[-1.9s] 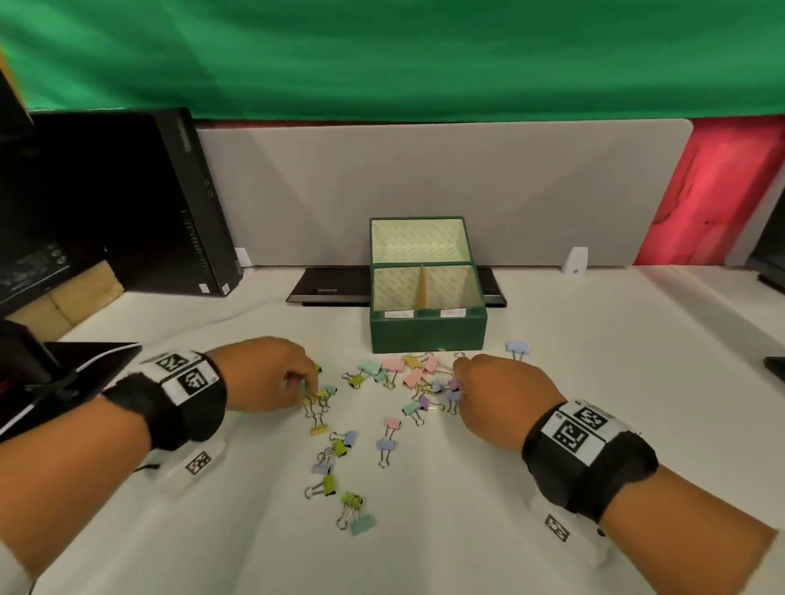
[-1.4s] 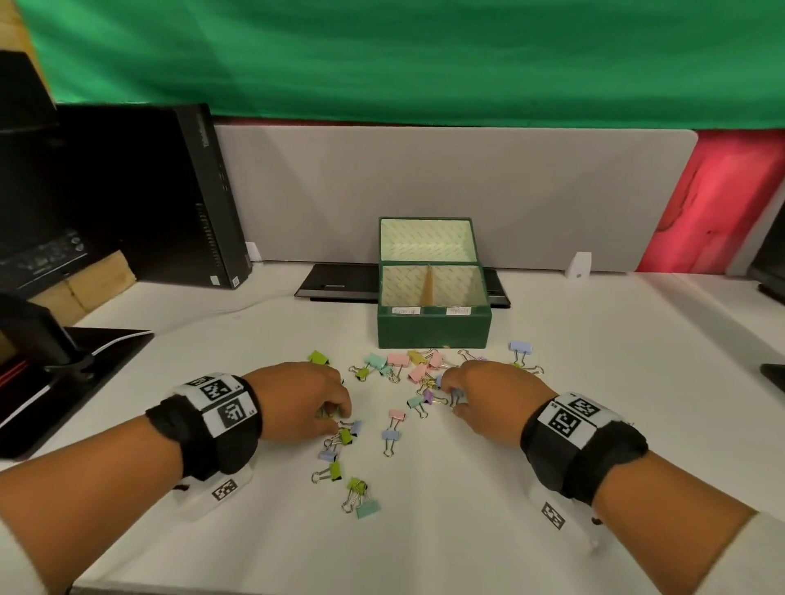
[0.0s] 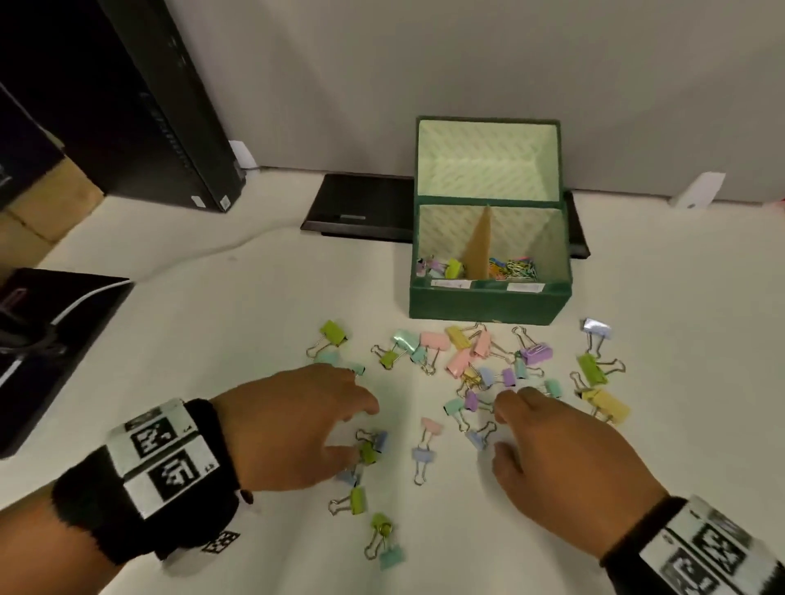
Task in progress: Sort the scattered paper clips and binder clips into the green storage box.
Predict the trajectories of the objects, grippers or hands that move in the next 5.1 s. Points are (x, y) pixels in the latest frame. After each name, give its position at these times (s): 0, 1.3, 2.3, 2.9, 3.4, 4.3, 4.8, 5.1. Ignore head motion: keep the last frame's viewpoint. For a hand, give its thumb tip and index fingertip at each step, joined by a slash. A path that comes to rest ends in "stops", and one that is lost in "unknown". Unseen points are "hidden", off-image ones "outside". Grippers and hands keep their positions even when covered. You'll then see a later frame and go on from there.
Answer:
left hand: (368, 449)/(390, 399) (379, 448)/(375, 410) (417, 252)/(432, 226) (324, 339)/(331, 333) (320, 372)/(321, 369) (321, 387)/(317, 387) (315, 380)/(314, 389) (324, 360)/(325, 368)
right hand: (493, 443)/(488, 411) (495, 450)/(496, 447) (516, 428)/(486, 403) (423, 279)/(398, 246) (367, 369)/(351, 363) (379, 329)/(380, 315) (571, 310)/(559, 255) (655, 380)/(622, 344)

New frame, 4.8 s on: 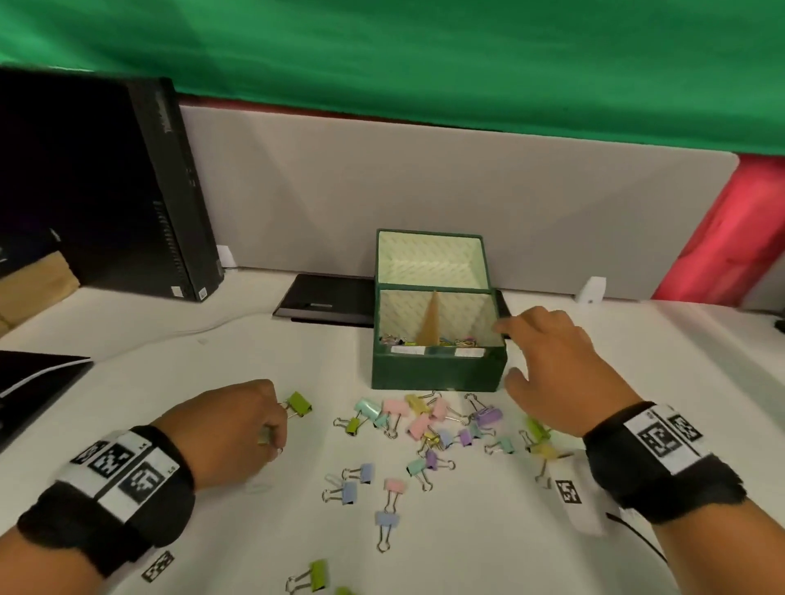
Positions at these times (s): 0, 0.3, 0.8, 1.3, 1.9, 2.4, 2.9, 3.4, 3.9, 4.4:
lime green binder clip: (536, 431) (536, 431) hidden hidden (556, 438) (562, 408) hidden hidden hidden hidden
left hand: (280, 447)/(278, 456) (291, 424)/(292, 431) (424, 312)/(433, 294) (299, 419)/(319, 380) (341, 482)/(362, 468) (353, 500)/(350, 487) (415, 313)/(410, 258) (310, 448)/(332, 426) outside/(337, 554) (317, 492)/(334, 496)
right hand: (507, 366)/(492, 322) (585, 427)/(554, 399) (531, 423)/(521, 400) (556, 416)/(570, 415) (525, 455)/(530, 454) (540, 414)/(547, 421) (420, 308)/(423, 315) (558, 428)/(553, 421) outside/(369, 559) (401, 557)/(371, 570)

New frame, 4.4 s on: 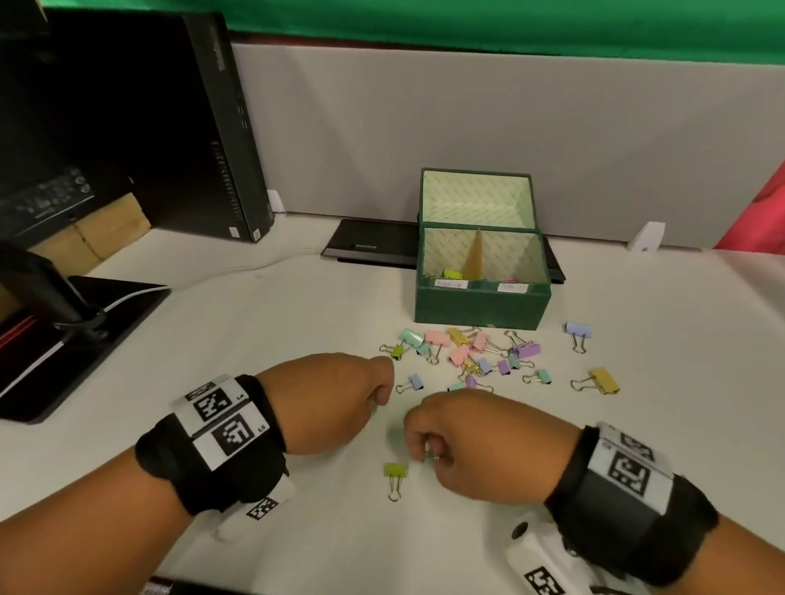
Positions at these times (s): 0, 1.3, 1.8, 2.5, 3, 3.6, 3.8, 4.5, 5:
small lime binder clip: (396, 351) (396, 351) (396, 351) (396, 351) (396, 351) (396, 351) (396, 351) (395, 343) (399, 309)
small purple binder clip: (471, 382) (471, 382) (471, 382) (478, 385) (484, 388) (492, 303) (495, 274) hidden hidden
left hand: (368, 396)/(382, 401) (404, 317)/(406, 316) (459, 258)/(474, 237) (413, 394)/(412, 387) (444, 423)/(447, 401) (431, 367)/(420, 356) (444, 282)/(432, 277) (409, 356)/(397, 339) (409, 317)/(415, 304)
right hand: (443, 452)/(416, 459) (487, 281)/(472, 247) (625, 379)/(608, 354) (498, 393)/(459, 375) (485, 398)/(472, 391) (465, 392)/(477, 389) (471, 285)/(478, 289) (493, 352)/(472, 346) (542, 315)/(522, 293)

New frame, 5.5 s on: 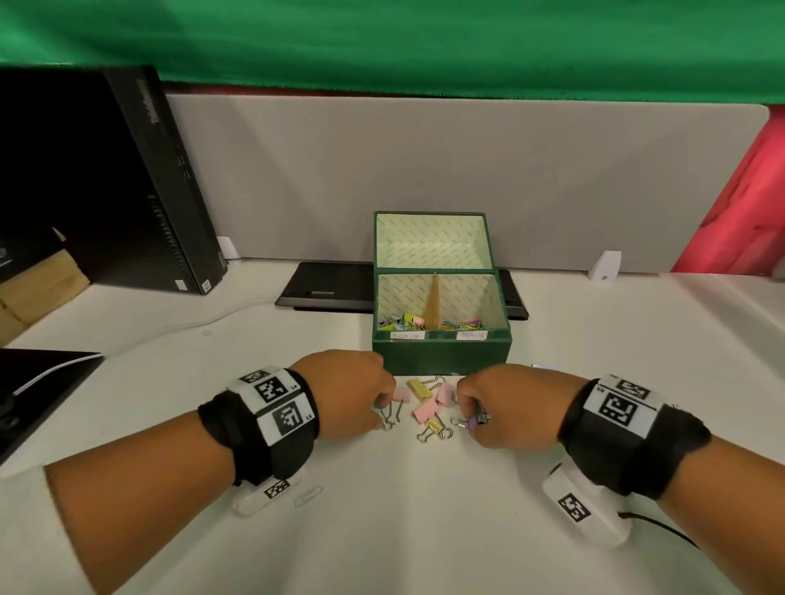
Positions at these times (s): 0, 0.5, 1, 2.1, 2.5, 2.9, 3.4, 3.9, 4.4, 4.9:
large purple binder clip: (495, 399) (495, 399) (495, 399) (495, 399) (495, 399) (495, 399) (495, 399) (499, 395) (468, 377) (442, 391)
large pink binder clip: (426, 410) (426, 410) (426, 410) (434, 455) (428, 458) stops
small yellow binder clip: (434, 424) (434, 424) (434, 424) (431, 473) (439, 489) hidden hidden hidden hidden hidden
left hand: (387, 417)/(386, 403) (396, 296)/(405, 294) (399, 392)/(409, 401) (417, 466)/(412, 452) (433, 482)/(417, 471) (398, 383)/(387, 381) (412, 328)/(405, 332) (371, 420)/(389, 389) (438, 382)/(418, 406) (430, 382)/(441, 410)
right hand: (469, 423)/(468, 423) (428, 289)/(424, 283) (513, 406)/(502, 416) (485, 417)/(481, 416) (470, 433)/(480, 429) (429, 302)/(420, 299) (576, 340)/(554, 344) (484, 413)/(491, 388) (470, 386)/(457, 371) (441, 407)/(439, 377)

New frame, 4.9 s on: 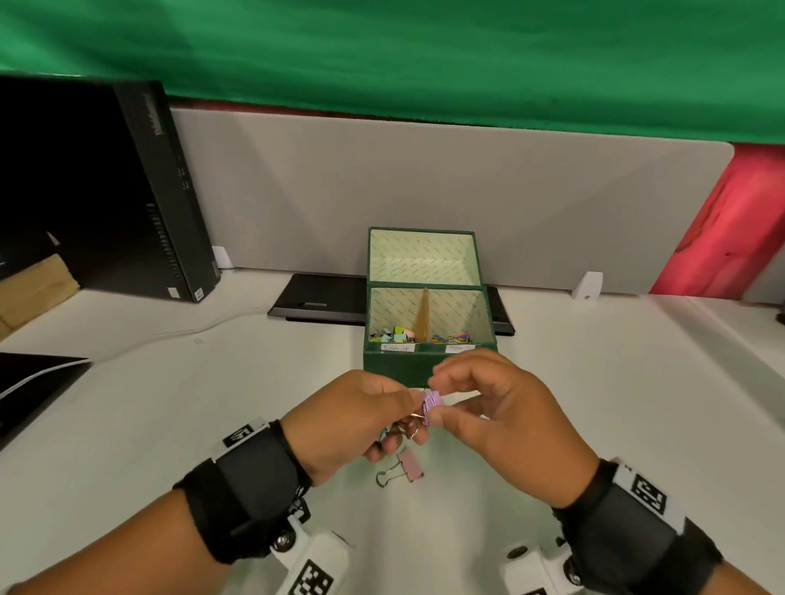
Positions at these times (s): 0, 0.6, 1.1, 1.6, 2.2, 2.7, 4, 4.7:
large purple binder clip: (430, 401) (414, 382) (367, 337) (396, 283) (406, 321) (406, 321) hidden hidden
large mint binder clip: hidden (366, 416) (349, 375) (362, 354) (375, 333) hidden hidden hidden
green paper clip: (471, 417) (471, 417) (472, 415) (462, 303) hidden hidden hidden hidden
left hand: (419, 392)/(429, 419) (397, 382)/(414, 393) (362, 317)/(378, 337) (393, 287)/(400, 288) (402, 424)/(389, 403) (393, 430)/(409, 412) (410, 293)/(403, 269) (258, 464)/(287, 423)
right hand: (429, 416)/(427, 387) (502, 354)/(485, 347) (479, 414)/(469, 414) (472, 312)/(457, 305) (429, 424)/(418, 407) (423, 418)/(404, 399) (547, 333)/(529, 333) (550, 460)/(544, 450)

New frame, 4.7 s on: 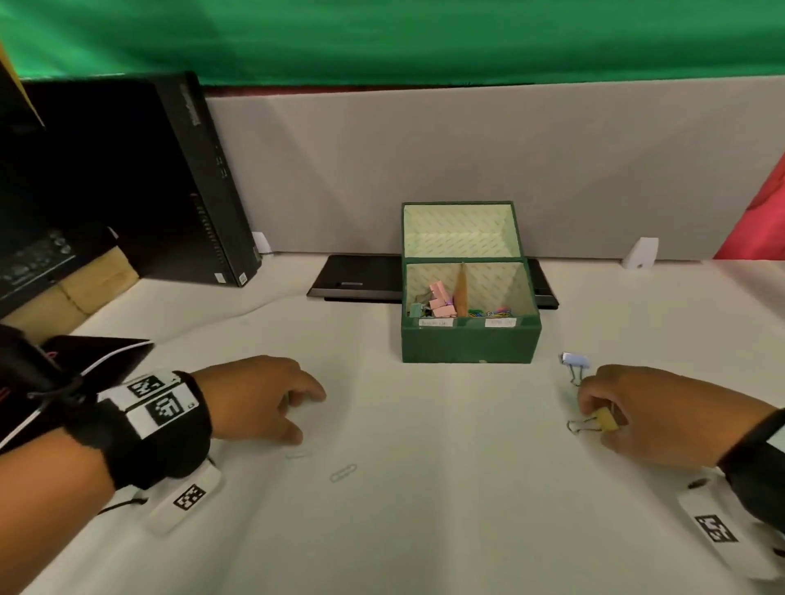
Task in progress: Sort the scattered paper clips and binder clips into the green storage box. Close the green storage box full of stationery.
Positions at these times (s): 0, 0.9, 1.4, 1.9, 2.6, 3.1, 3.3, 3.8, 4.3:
large yellow binder clip: (605, 420) (484, 339) (426, 301) hidden hidden hidden hidden hidden hidden
white paper clip: (297, 455) (328, 451) (347, 448) hidden hidden hidden hidden hidden hidden
left hand: (307, 435)/(331, 397) (313, 418)/(329, 439) (333, 449)/(350, 433) (311, 431)/(309, 430) (277, 364)/(292, 361) (249, 324)/(265, 323) (274, 331)/(285, 326) (481, 273)/(498, 269) (411, 239)/(454, 267)
right hand: (600, 435)/(593, 424) (565, 265)/(570, 273) (435, 283)/(428, 254) (341, 464)/(349, 461) (479, 287)/(469, 292) (519, 285)/(509, 260) (520, 296)/(511, 252) (522, 302)/(532, 254) (534, 209)/(492, 244)

